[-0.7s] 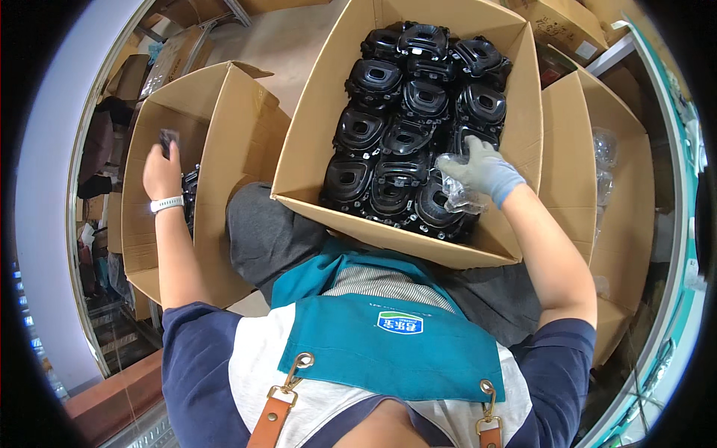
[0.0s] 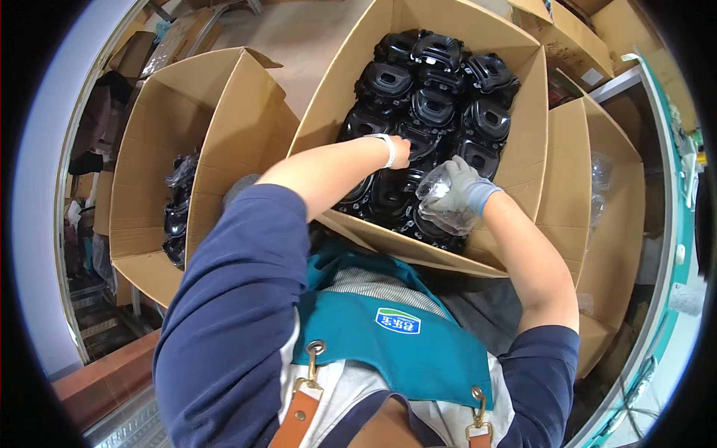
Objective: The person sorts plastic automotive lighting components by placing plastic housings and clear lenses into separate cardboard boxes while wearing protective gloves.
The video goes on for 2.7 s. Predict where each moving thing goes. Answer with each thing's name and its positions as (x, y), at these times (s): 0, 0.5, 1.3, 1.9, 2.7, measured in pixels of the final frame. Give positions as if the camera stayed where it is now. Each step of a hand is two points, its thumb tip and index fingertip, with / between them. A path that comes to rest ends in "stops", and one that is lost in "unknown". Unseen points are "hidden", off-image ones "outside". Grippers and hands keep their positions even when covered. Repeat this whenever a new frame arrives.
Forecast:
black plastic housing: (416, 142) (447, 133) (492, 163) (491, 167) (476, 151)
clear plastic lens: (437, 188) (520, 156) (512, 160) (501, 169) (461, 154)
left hand: (412, 169)/(406, 152) (454, 123)/(443, 134) (504, 206)/(491, 129) (502, 188)/(492, 115) (409, 102)/(444, 96)
right hand: (434, 210)/(448, 163) (550, 142)/(540, 116) (511, 186)/(520, 148) (522, 174)/(490, 143) (485, 197)/(485, 179)

